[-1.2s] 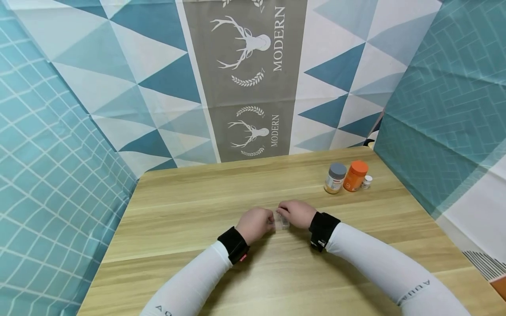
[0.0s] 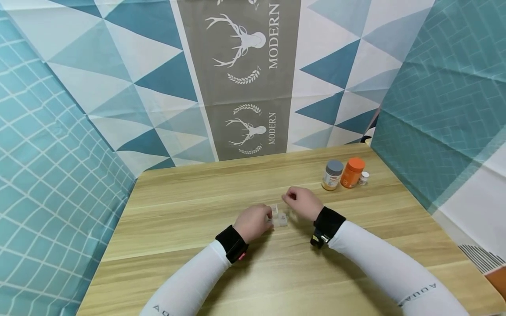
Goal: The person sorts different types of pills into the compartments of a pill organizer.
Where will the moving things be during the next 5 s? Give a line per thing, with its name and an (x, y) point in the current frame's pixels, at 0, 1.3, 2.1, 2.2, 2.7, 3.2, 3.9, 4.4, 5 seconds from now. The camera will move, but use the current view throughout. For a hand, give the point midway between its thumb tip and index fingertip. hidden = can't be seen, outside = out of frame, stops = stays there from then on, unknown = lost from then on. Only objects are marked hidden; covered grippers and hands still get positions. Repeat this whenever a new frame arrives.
clear plastic pill organizer: (277, 220) (262, 216) stops
orange pill bottle: (351, 176) (348, 177) (327, 202) (314, 210) (280, 225) (278, 228) (276, 234) stops
orange bottle cap: (357, 163) (353, 163) (333, 190) (320, 198) (283, 216) (281, 219) (279, 226) (277, 228) (276, 230)
left hand: (267, 223) (256, 220) (272, 221) (277, 222) (282, 226) (278, 230) (277, 237) stops
right hand: (282, 200) (348, 164) (323, 192) (309, 199) (271, 220) (268, 222) (269, 231) stops

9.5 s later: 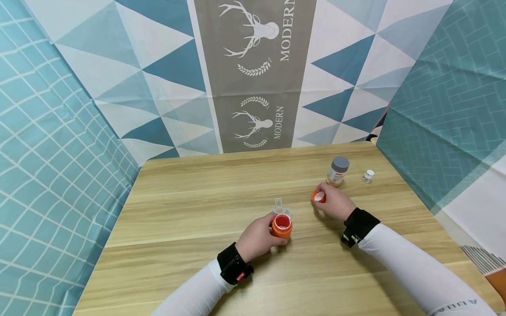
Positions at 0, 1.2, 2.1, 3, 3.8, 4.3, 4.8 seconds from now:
clear plastic pill organizer: (280, 211) (280, 211) (293, 208) stops
orange pill bottle: (281, 228) (269, 213) (271, 210) (276, 208) stops
left hand: (282, 234) (268, 216) (265, 211) (268, 210) (271, 212) stops
right hand: (312, 199) (293, 200) (283, 213) stops

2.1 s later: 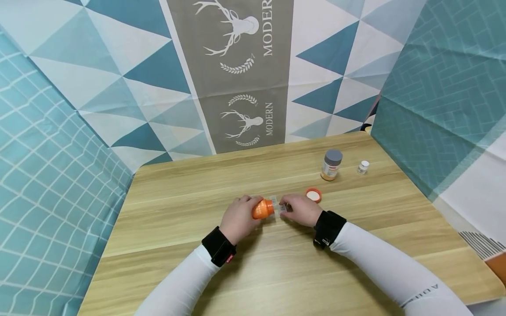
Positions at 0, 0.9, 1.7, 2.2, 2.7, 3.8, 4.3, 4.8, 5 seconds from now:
orange pill bottle: (263, 210) (267, 208) (271, 206) (273, 206) (271, 207) (257, 211) (267, 220) stops
left hand: (257, 211) (260, 210) (263, 211) (261, 211) (264, 211) (255, 213) (265, 222) (269, 224) (269, 224)
right hand: (276, 212) (277, 212) (277, 213) (277, 214) (277, 213) (280, 203) (298, 196) (302, 200) (297, 201)

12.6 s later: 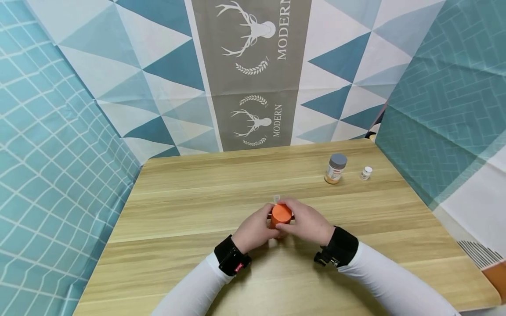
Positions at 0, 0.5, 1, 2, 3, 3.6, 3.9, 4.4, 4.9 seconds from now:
orange pill bottle: (279, 221) (336, 200) (357, 180) (351, 170) stops
orange bottle cap: (281, 212) (343, 188) (363, 168) (358, 159) stops
left hand: (278, 222) (263, 213) (259, 214) (264, 207) (269, 212) stops
right hand: (274, 216) (335, 189) (359, 168) (341, 168) (274, 198) (271, 201) (272, 209) stops

